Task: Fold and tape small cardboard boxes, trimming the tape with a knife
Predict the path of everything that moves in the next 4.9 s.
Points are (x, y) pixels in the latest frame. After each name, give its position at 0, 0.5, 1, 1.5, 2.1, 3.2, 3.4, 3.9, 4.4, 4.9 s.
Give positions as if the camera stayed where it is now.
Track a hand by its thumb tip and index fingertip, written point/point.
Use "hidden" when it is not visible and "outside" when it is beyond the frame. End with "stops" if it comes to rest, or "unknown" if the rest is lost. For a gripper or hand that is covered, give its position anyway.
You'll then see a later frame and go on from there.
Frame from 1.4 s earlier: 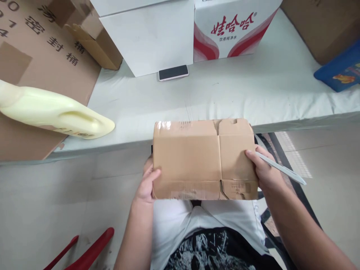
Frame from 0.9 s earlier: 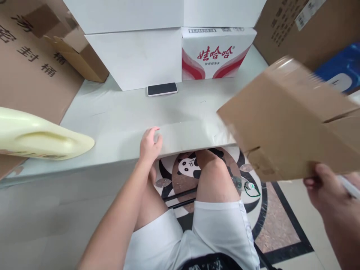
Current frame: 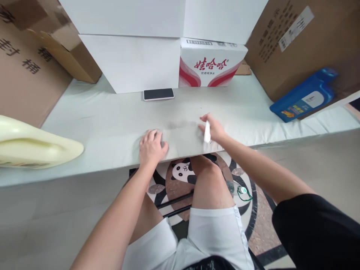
small brown cardboard box: (73, 56) (73, 56) (72, 51) (83, 91) (141, 130) (170, 142) (170, 144) (162, 152) (151, 161) (174, 144)
white utility knife: (207, 133) (181, 144) (180, 142) (180, 140) (199, 142) (214, 165) (204, 162) (209, 185) (201, 182) (208, 176)
left hand: (166, 143)/(165, 134) (113, 97)/(110, 90) (79, 61)/(56, 52) (71, 83)/(67, 84) (164, 164)/(169, 171) unknown
right hand: (199, 126)/(201, 122) (176, 136)/(176, 136) (176, 135)/(176, 137) (178, 135)/(176, 134) (176, 129)/(178, 128) (192, 170)/(207, 154) (188, 160)/(200, 156) (187, 177)/(199, 169) (183, 172)/(190, 169) (191, 165)/(204, 161)

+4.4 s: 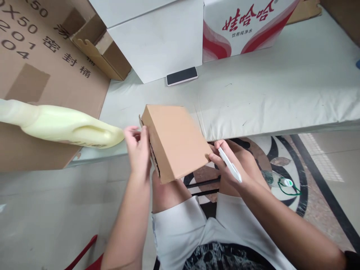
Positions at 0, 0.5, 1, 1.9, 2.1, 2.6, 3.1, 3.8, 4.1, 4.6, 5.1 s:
small brown cardboard box: (175, 141) (196, 123) (210, 123) (212, 127) stops
white utility knife: (229, 164) (239, 157) (264, 139) (230, 71) (228, 73) (230, 70) (231, 70) (223, 75) (227, 72) (223, 76) (230, 69)
left hand: (146, 125)/(137, 127) (188, 129)/(187, 126) (208, 110)/(199, 88) (202, 106)/(203, 90) (201, 106)/(202, 91) (201, 103)/(203, 91) (201, 104)/(204, 91) (200, 105)/(203, 91) stops
right hand: (209, 153)/(217, 151) (218, 145)/(234, 140) (232, 113)/(248, 112) (202, 77)/(205, 85) (203, 80)/(204, 86) (204, 81)/(205, 86) (204, 80)/(205, 85) (202, 84)/(203, 88) stops

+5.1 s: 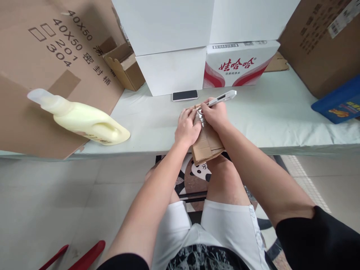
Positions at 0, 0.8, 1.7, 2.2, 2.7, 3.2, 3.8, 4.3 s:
small brown cardboard box: (205, 137) (206, 137) (204, 137) (204, 137) (198, 134) (187, 127) (189, 120) (186, 113)
white utility knife: (220, 98) (220, 99) (219, 98) (218, 105) (217, 108) (222, 131) (226, 126) (218, 127)
left hand: (198, 118)/(200, 109) (197, 120)/(199, 110) (197, 120)/(198, 110) (202, 126)/(195, 105) (177, 121)/(177, 111) (167, 125)/(169, 130) (183, 144)/(176, 133) (179, 130)/(172, 128)
right hand: (202, 105)/(202, 108) (201, 105)/(202, 109) (202, 106)/(203, 112) (204, 97)/(203, 102) (205, 93)/(206, 97) (211, 123)/(216, 126) (214, 118)/(222, 121) (203, 123)/(216, 119)

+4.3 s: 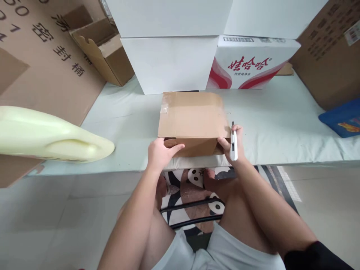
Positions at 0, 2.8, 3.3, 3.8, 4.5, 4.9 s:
small brown cardboard box: (192, 121) (194, 173) (185, 115) (194, 125) outside (286, 72)
white utility knife: (234, 143) (253, 148) (262, 144) (263, 154) outside (341, 94)
left hand: (183, 144)/(173, 140) (164, 140)/(174, 141) (138, 123)/(144, 121) (153, 124)/(157, 123) (167, 131)/(170, 131) (165, 131)/(169, 131)
right hand: (216, 138)/(229, 131) (224, 136)/(219, 137) (242, 131)/(234, 134) (236, 148)/(231, 146) outside (310, 91)/(311, 93)

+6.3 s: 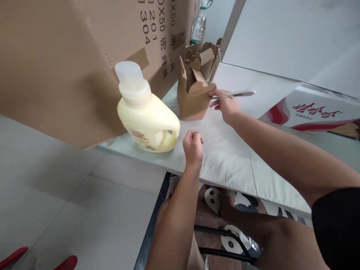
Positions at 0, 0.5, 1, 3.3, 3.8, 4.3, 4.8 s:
small brown cardboard box: (195, 90) (265, 149) (309, 150) (245, 153) (245, 160) (224, 126) (277, 155)
white utility knife: (237, 94) outside outside hidden outside (329, 175) outside
left hand: (198, 134)/(199, 139) (235, 128)/(229, 116) (312, 157)/(292, 150) (231, 132)/(216, 125) (226, 138)/(232, 134) (211, 129)/(210, 134) (242, 147)/(229, 142)
right hand: (212, 87)/(211, 96) outside/(330, 202) outside/(317, 170) unknown

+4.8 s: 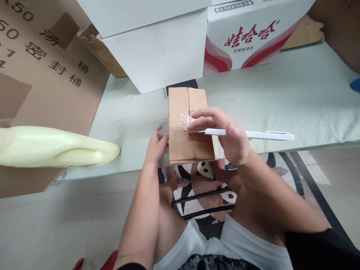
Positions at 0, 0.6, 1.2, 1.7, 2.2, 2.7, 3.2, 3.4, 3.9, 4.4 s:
small brown cardboard box: (190, 125) (185, 133) (184, 135) (183, 136) (182, 137) (165, 118) (163, 119) (162, 116) (165, 115) (168, 115)
white utility knife: (247, 134) (247, 129) (234, 120) (233, 117) (232, 122) (225, 130) (214, 131) (208, 135) (213, 129) (226, 124)
left hand: (168, 129)/(164, 126) (172, 150)/(184, 135) (177, 153)/(189, 138) (177, 154)/(188, 140) (174, 157)/(185, 142) (141, 141)/(149, 130) (173, 147)/(162, 136) (163, 140)/(156, 136) (170, 142)/(162, 135) (169, 141)/(163, 135)
right hand: (225, 125)/(190, 118) (190, 119)/(198, 127) (188, 123)/(192, 126) (189, 126)/(193, 132) (195, 136)/(201, 146) (205, 116)/(208, 119) (195, 131)/(205, 121) (190, 138)/(200, 124) (194, 132)/(203, 124) (208, 117)/(219, 115)

